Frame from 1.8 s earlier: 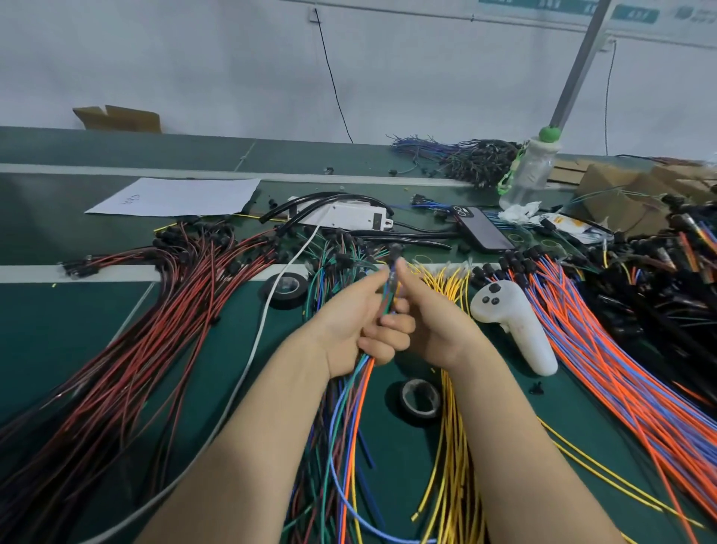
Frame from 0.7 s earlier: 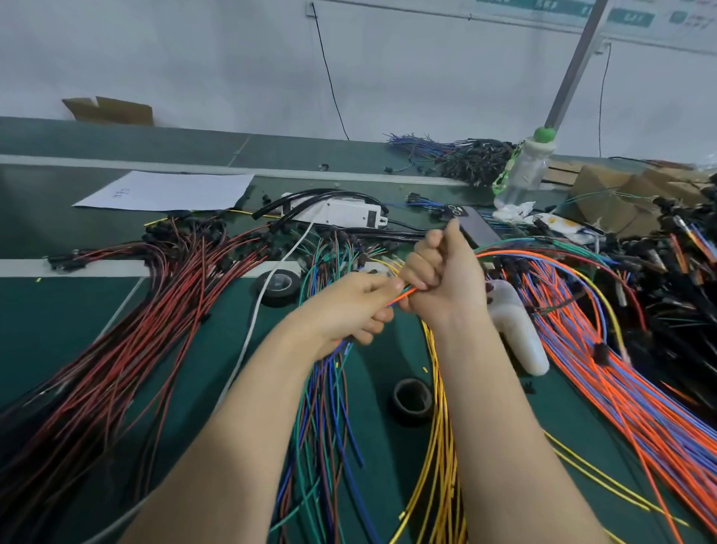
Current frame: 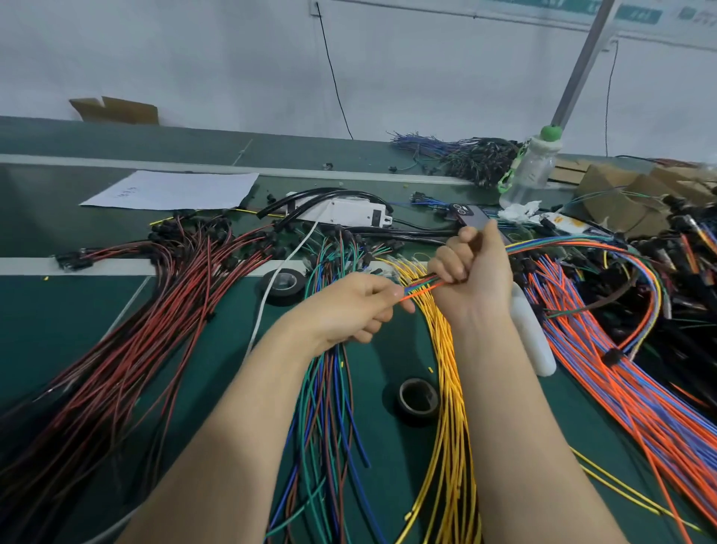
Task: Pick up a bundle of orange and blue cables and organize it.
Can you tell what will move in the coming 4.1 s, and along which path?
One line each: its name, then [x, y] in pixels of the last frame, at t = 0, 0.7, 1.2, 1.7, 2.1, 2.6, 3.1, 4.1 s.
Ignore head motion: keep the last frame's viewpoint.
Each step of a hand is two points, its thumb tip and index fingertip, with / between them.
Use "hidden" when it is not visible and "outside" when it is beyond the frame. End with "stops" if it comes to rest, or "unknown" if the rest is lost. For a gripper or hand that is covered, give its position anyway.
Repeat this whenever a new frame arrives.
bundle of orange, blue and multicolored wires: [555, 241] [544, 239] [583, 237] [574, 229] [577, 233] [545, 238] [599, 247] [576, 258]
left hand: [404, 285]/[415, 311] [370, 252]/[392, 252] [393, 261]/[415, 271] [408, 294]/[413, 295] [371, 231]/[408, 247] [350, 232]/[398, 236] [417, 269]/[419, 269] [399, 269]/[400, 275]
right hand: [482, 219]/[465, 238] [442, 209]/[419, 236] [495, 204]/[477, 227] [469, 196]/[446, 233] [483, 195]/[454, 224] [425, 203]/[408, 234] [491, 208]/[469, 227] [458, 222]/[448, 237]

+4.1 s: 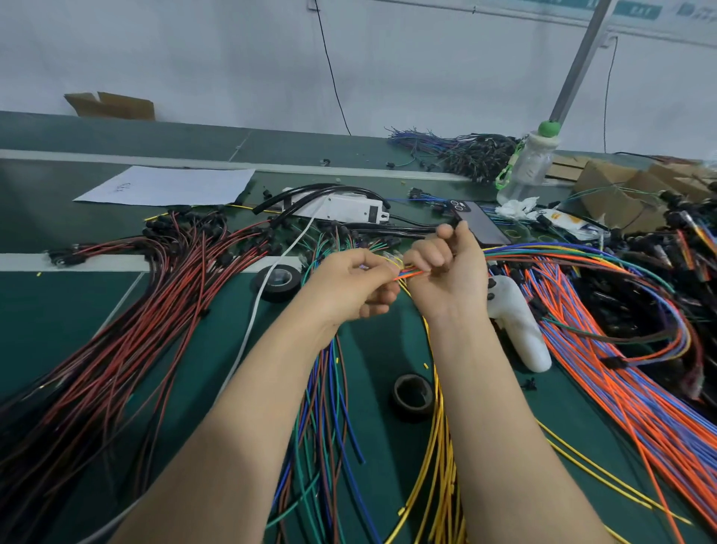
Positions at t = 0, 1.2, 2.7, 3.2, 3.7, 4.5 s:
bundle of orange, blue and multicolored wires: [571, 254] [549, 251] [531, 252] [601, 226] [583, 208] [559, 209]
bunch of black sleeve tubes: [319, 187] [319, 187] [319, 187] [319, 187] [319, 187] [346, 195]
left hand: [394, 265]/[396, 271] [389, 236]/[400, 240] [372, 246]/[395, 245] [345, 231]/[352, 234] [388, 236]/[391, 223] [320, 205]/[328, 183]
right hand: [454, 218]/[443, 233] [444, 215]/[397, 228] [415, 215]/[407, 249] [504, 188]/[488, 213] [520, 174]/[505, 184] [497, 182]/[486, 190]

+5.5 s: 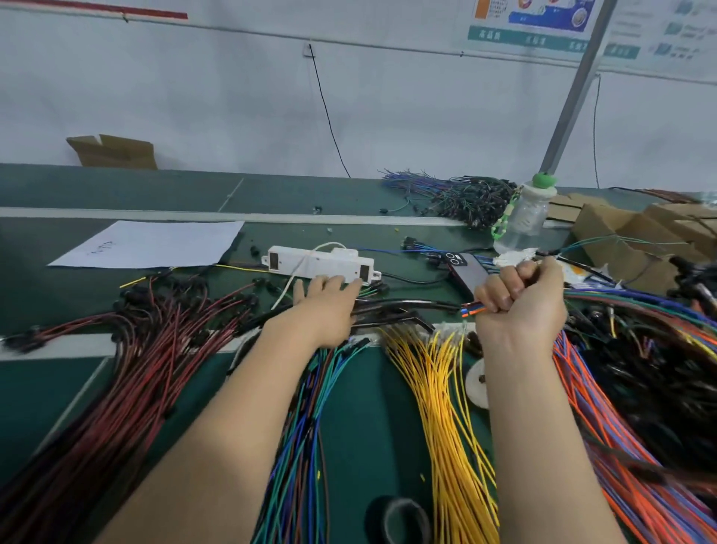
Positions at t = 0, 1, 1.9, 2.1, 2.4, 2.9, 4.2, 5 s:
bundle of orange, blue and multicolored wires: [639, 305] [635, 336] [587, 321] [585, 323] [583, 320] [649, 354] [651, 369] [656, 369]
black sleeve tube: [364, 305] [354, 355] [264, 335] [258, 337] [261, 345] [286, 349] [284, 367] [287, 360]
bunch of black sleeve tubes: [358, 317] [311, 359] stops
left hand: [350, 311]/[355, 276] [335, 367]/[341, 368] [335, 313]/[347, 326] [339, 312]/[344, 323] [371, 324]/[371, 328] [389, 332]/[385, 337] [400, 334]/[405, 339] [401, 336]/[406, 330]
right hand: [537, 258]/[527, 275] [456, 303]/[461, 327] [399, 313]/[405, 330] [387, 322]/[395, 334] [395, 315]/[388, 335] [524, 292]/[492, 309] [539, 293]/[495, 310] [540, 291]/[498, 308]

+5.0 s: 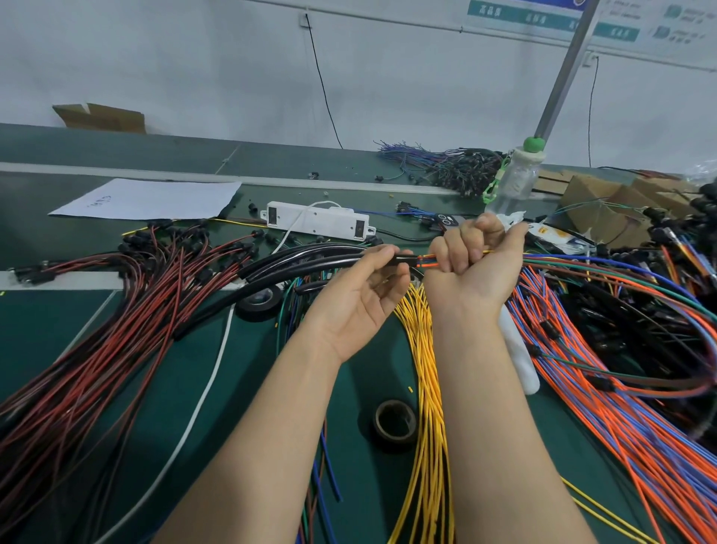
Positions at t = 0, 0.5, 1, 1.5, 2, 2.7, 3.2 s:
bundle of orange, blue and multicolored wires: [611, 270] [608, 270] [609, 271] [606, 275] [576, 272] [509, 275] [430, 244]
black sleeve tube: [291, 274] [290, 285] [291, 283] [294, 281] [270, 267] [218, 270] [173, 283]
left hand: [394, 253]/[398, 251] [395, 256]/[400, 261] [400, 255]/[408, 261] [408, 255]/[416, 256] [400, 245]/[405, 243] [355, 238]/[359, 236] [323, 233]/[326, 234]
right hand: [518, 216]/[480, 225] [520, 217]/[478, 227] [520, 215]/[476, 226] [521, 217]/[478, 226] [491, 220]/[448, 228] [435, 222]/[417, 246] [446, 211]/[432, 236]

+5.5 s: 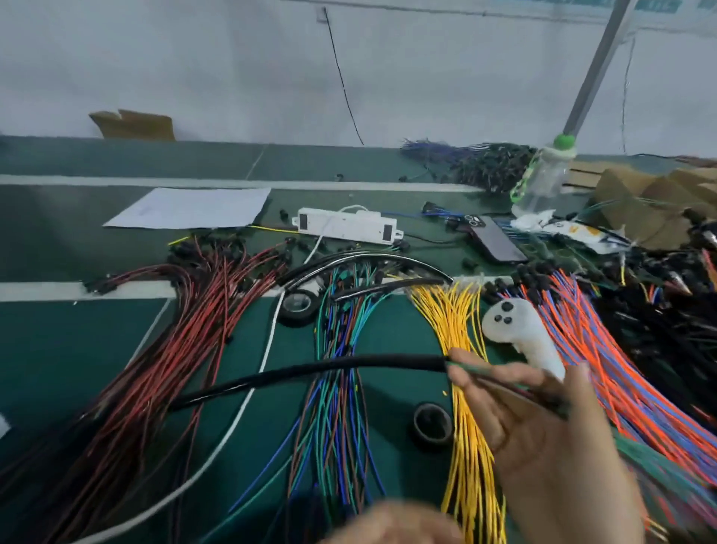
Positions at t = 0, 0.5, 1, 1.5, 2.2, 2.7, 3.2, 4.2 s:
bundle of orange, blue and multicolored wires: [515, 387] [465, 321] [455, 331] [441, 325] [438, 324] [443, 324] [458, 323] [458, 327]
black sleeve tube: [308, 368] [276, 331] [280, 334] [272, 341] [281, 341] [280, 345] [302, 336] [307, 332]
left hand: [442, 530]/[444, 529] [367, 299]/[383, 300] [372, 311]/[389, 311] [366, 310]/[379, 308] [375, 317]/[391, 309] [372, 313]/[392, 304] [356, 308]/[372, 304] [364, 311]/[386, 308]
right hand: [578, 358]/[498, 384] [475, 293]/[438, 311] [468, 302]/[428, 310] [481, 305]/[457, 317] [441, 309]/[420, 303] [458, 299]/[427, 300] [483, 301]/[456, 295] [464, 304]/[451, 306]

